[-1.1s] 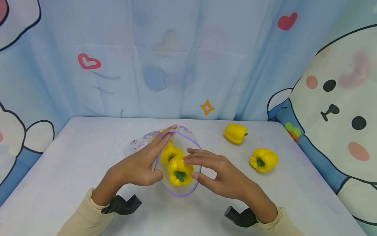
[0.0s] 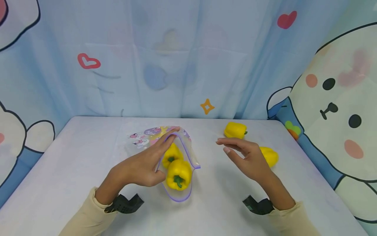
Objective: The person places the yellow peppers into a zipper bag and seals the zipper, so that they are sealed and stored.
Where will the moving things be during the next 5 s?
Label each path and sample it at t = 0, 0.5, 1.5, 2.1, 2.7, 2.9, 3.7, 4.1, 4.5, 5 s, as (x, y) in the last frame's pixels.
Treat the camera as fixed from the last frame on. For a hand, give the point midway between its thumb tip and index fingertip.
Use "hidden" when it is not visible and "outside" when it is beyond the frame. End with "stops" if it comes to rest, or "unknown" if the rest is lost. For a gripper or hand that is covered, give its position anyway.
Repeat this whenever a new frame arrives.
clear zipper bag with purple seal: (170, 159) (170, 159) (170, 159) (170, 159) (170, 159) (170, 160) (170, 159) (170, 159) (167, 152) (164, 145)
yellow bell pepper: (269, 157) (269, 157) (265, 159) (262, 159) (246, 157) (240, 156) (225, 157) (216, 163) (202, 169) (186, 175)
right hand: (231, 146) (251, 143) (271, 149) (268, 151) (253, 149) (247, 150) (233, 152) (222, 156) (209, 162) (196, 167)

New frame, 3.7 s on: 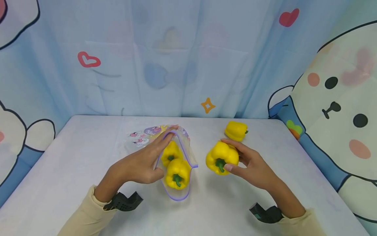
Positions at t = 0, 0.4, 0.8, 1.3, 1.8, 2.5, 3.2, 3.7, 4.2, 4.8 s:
clear zipper bag with purple seal: (169, 158) (169, 158) (166, 151) (164, 144) (164, 145) (165, 145) (164, 146) (165, 146) (167, 148) (170, 150)
yellow bell pepper: (222, 158) (212, 164) (197, 171) (182, 176) (181, 170) (180, 162) (174, 158) (172, 157) (171, 156) (167, 155)
right hand: (233, 151) (222, 156) (208, 162) (196, 167) (192, 164) (187, 157) (186, 154) (184, 156) (186, 154) (191, 149)

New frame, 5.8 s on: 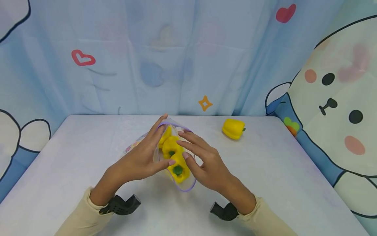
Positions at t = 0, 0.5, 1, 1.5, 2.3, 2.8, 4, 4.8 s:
yellow bell pepper: (234, 129) (234, 129) (234, 129) (234, 129) (234, 129) (233, 129) (220, 131) (207, 132)
yellow bell pepper: (178, 168) (175, 168) (170, 173) (168, 177) stops
left hand: (180, 141) (172, 140) (170, 141) stops
right hand: (192, 148) (196, 146) (214, 139) (223, 129) (246, 118) (249, 122) (234, 125) (223, 127)

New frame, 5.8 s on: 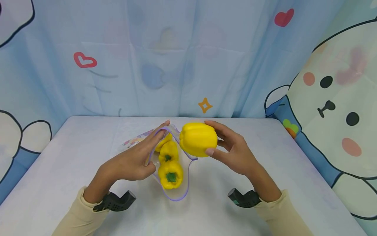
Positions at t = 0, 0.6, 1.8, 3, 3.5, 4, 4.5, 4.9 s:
yellow bell pepper: (199, 139) (179, 160) (171, 161) (154, 163) (153, 164) (152, 163) (150, 163) (153, 169)
left hand: (171, 144) (170, 145) (172, 149) (169, 145) (167, 144) (166, 144) (164, 143) (162, 146)
right hand: (215, 136) (198, 154) (187, 161) (194, 155) (202, 152) (199, 155) (204, 153) (216, 149)

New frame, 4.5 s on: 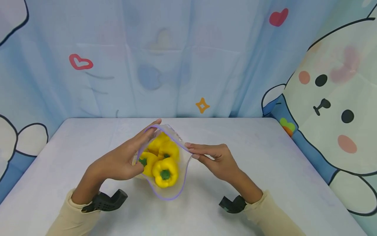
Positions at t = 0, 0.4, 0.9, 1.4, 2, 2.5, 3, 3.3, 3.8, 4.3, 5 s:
clear zipper bag with purple seal: (165, 161) (168, 164) (171, 163) (171, 156) (172, 154) (174, 154) (178, 161) (180, 158) stops
yellow bell pepper: (147, 164) (150, 170) (156, 173) (155, 171) hidden hidden hidden hidden hidden hidden hidden
yellow bell pepper: (166, 173) (171, 176) (178, 174) (175, 168) hidden hidden hidden hidden hidden hidden hidden
left hand: (162, 143) (159, 146) (165, 155) (154, 144) (151, 145) (144, 137) (148, 125) (153, 131) (147, 131) (147, 132) (149, 132)
right hand: (202, 153) (213, 149) (216, 143) (220, 139) (229, 132) (237, 131) (241, 125) (242, 122) (242, 122) (242, 122) (234, 111)

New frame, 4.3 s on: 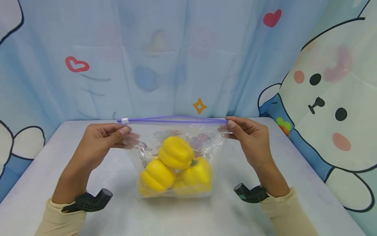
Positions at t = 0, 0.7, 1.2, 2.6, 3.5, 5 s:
right hand: (237, 122) (228, 111) (174, 112) (141, 121) (142, 126) (174, 126)

